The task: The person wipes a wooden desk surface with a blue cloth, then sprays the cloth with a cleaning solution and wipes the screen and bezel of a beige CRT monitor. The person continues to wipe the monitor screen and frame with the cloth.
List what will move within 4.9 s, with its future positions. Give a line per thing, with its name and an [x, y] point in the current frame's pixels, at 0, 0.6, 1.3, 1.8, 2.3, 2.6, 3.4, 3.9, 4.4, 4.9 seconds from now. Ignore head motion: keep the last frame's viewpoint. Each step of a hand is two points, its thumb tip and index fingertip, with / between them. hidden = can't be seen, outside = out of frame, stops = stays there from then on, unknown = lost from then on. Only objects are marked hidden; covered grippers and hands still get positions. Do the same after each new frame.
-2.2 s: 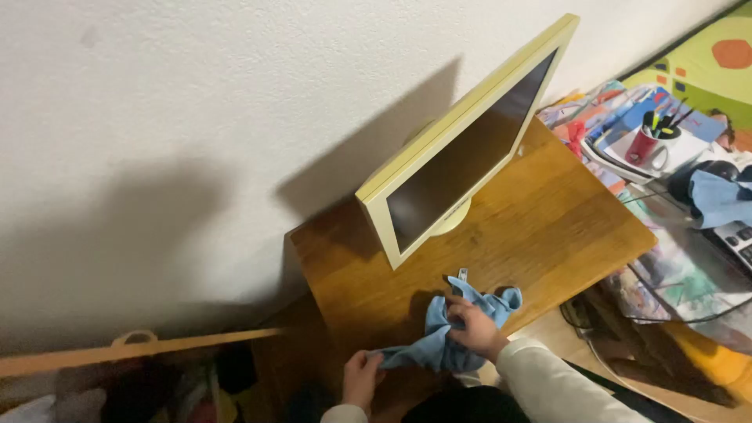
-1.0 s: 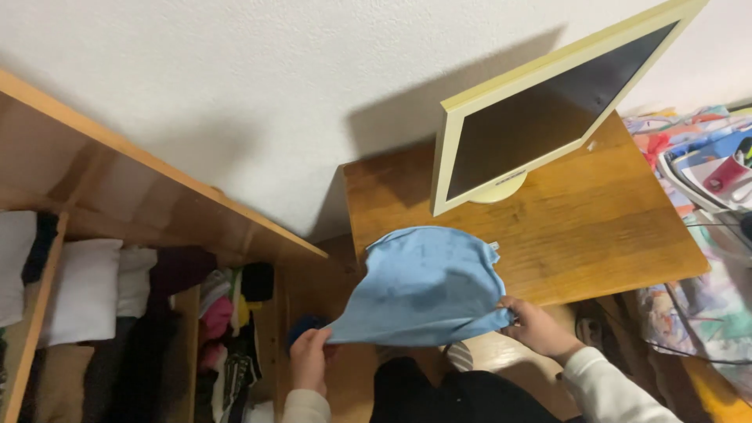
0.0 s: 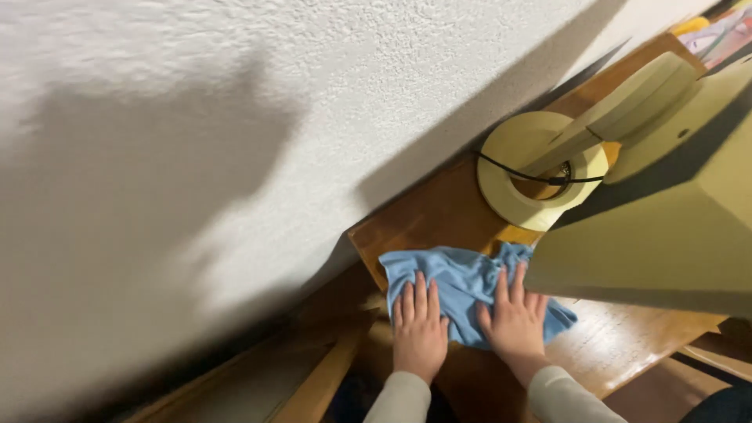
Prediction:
light blue cleaning cloth: [466, 290] [428, 207] [416, 293] [395, 257] [461, 362] [435, 303] [593, 349] outside outside [694, 295]
left hand: [449, 322]/[433, 282] [431, 258]/[415, 228] [402, 324]/[404, 305] [386, 287]/[389, 264] [443, 397]/[442, 380] [427, 338]/[422, 320] [581, 421]/[598, 362] outside outside [655, 345]/[679, 314]
right hand: [479, 307]/[504, 270] [427, 204]/[442, 165] [427, 334]/[408, 288] [407, 301]/[395, 256] [477, 410]/[465, 367] [446, 344]/[439, 300] [619, 393]/[618, 351] outside outside [707, 328]/[733, 289]

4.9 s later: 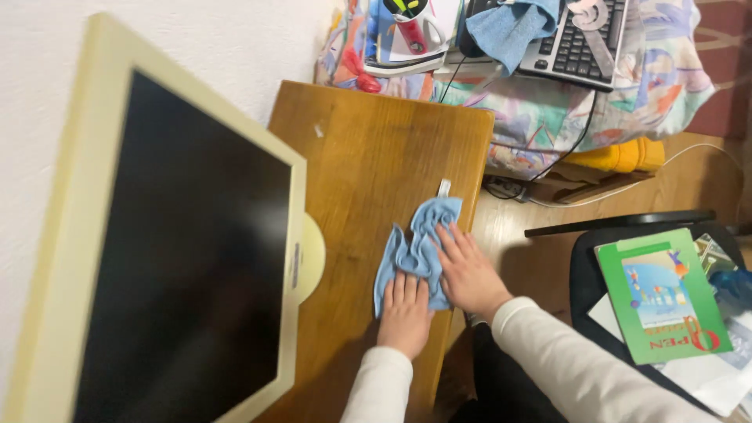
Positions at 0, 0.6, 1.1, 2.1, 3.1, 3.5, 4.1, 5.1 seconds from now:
light blue cleaning cloth: [419, 258] outside outside outside [416, 309] [403, 231] [363, 134] [345, 115]
left hand: [431, 312]/[424, 278] outside outside outside [388, 317]/[392, 289] [375, 235]/[377, 219] [341, 146]/[335, 135] [321, 130]/[314, 118]
right hand: [441, 277]/[428, 239] outside outside outside/[368, 417] [396, 319]/[399, 312] [383, 235]/[385, 230] [341, 140]/[347, 138] [317, 107]/[325, 107]

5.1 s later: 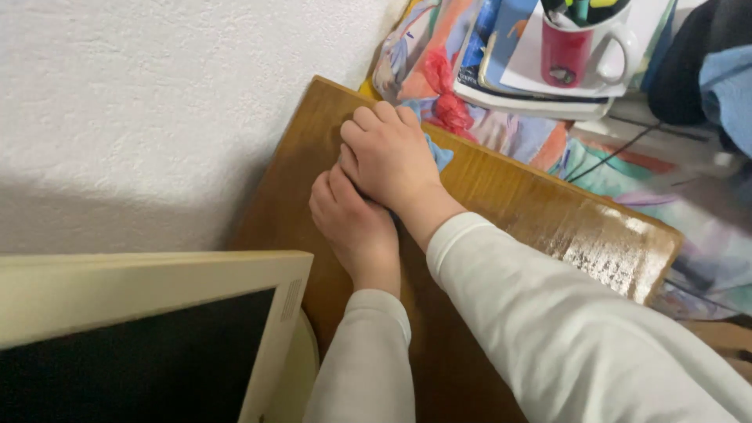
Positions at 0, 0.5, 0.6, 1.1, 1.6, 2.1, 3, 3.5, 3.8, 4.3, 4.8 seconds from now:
light blue cleaning cloth: [391, 168] [442, 249] [458, 288] outside outside outside [601, 288] [517, 420] outside outside outside
left hand: [343, 188]/[337, 164] [403, 238]/[393, 256] [420, 271]/[407, 286] outside outside outside [581, 266]/[577, 273] [504, 393]/[493, 406] outside outside outside
right hand: [346, 144]/[360, 146] [405, 238]/[422, 239] [420, 275]/[436, 275] outside outside outside [594, 249]/[597, 245] [508, 384]/[512, 374] outside outside outside

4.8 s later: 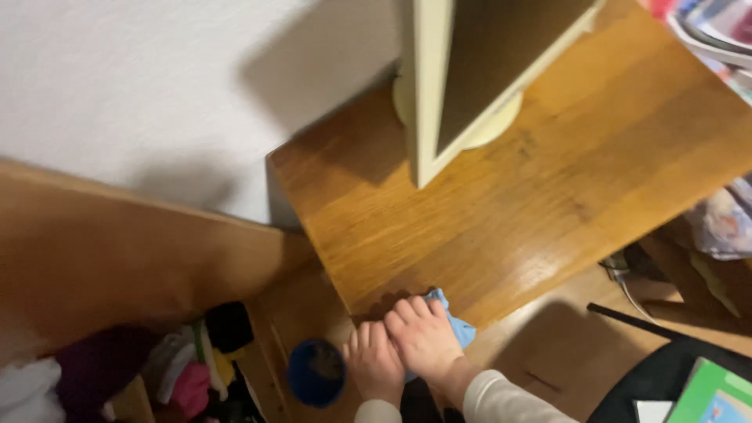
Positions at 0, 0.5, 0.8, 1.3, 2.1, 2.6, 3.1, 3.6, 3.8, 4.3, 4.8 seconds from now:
light blue cleaning cloth: [421, 335] [358, 251] [333, 210] [301, 162] [336, 203] [416, 296] [422, 285] [381, 186] [370, 161] [357, 135] [367, 166]
left hand: [392, 334]/[385, 339] [326, 253]/[325, 252] [301, 211]/[301, 208] [267, 151]/[272, 141] [325, 198]/[323, 208] [402, 303]/[395, 300] [412, 286]/[404, 284] [370, 185]/[364, 184] [360, 156]/[355, 155] [348, 122]/[346, 126] [356, 152]/[356, 156]
right hand: [387, 335]/[396, 332] [331, 242]/[338, 241] [310, 200]/[317, 201] [284, 149]/[292, 149] [328, 195]/[330, 195] [408, 297]/[400, 295] [424, 301]/[411, 274] [377, 196]/[372, 175] [367, 168]/[363, 146] [356, 137]/[353, 115] [372, 173]/[364, 150]

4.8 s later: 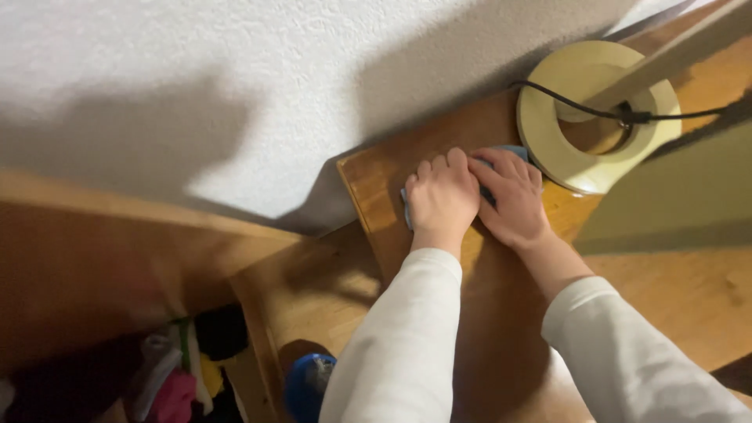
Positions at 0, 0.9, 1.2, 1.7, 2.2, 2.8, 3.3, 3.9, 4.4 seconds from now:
light blue cleaning cloth: [468, 187] [561, 381] [580, 363] [642, 278] [726, 202] outside outside outside outside
left hand: [458, 167]/[457, 173] [555, 351]/[546, 356] [582, 335]/[572, 335] [655, 268]/[645, 257] [738, 190]/[727, 184] outside outside outside outside
right hand: [470, 196]/[463, 164] [556, 406]/[566, 361] [585, 397]/[600, 348] [644, 311]/[674, 269] [747, 230]/outside outside outside outside outside

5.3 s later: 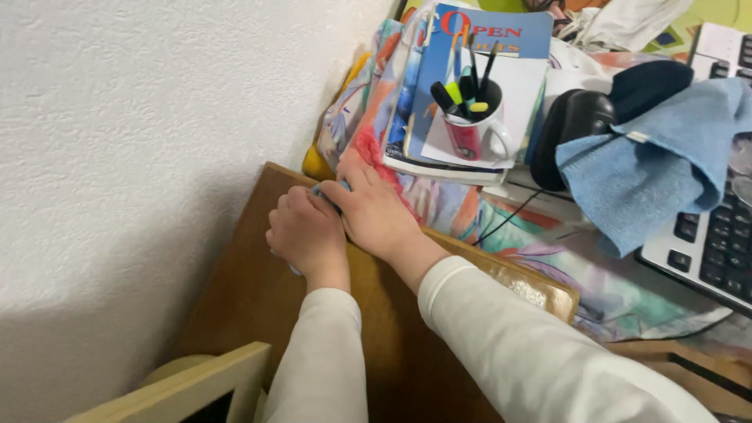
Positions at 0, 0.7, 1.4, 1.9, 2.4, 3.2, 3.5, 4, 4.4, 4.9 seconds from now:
light blue cleaning cloth: [322, 220] [463, 288] outside outside outside [338, 355] [308, 282] [260, 225] [231, 219] [243, 231]
left hand: [311, 199]/[308, 200] [463, 262]/[455, 264] outside outside outside [326, 346]/[322, 341] [286, 278]/[287, 275] [255, 239]/[235, 224] [264, 243]/[213, 218] [261, 248]/[222, 231]
right hand: [336, 198]/[323, 189] [496, 285]/[480, 254] outside outside outside [339, 364]/[332, 342] [306, 283]/[298, 269] [261, 243]/[247, 209] [216, 217]/[213, 189] [267, 245]/[240, 209]

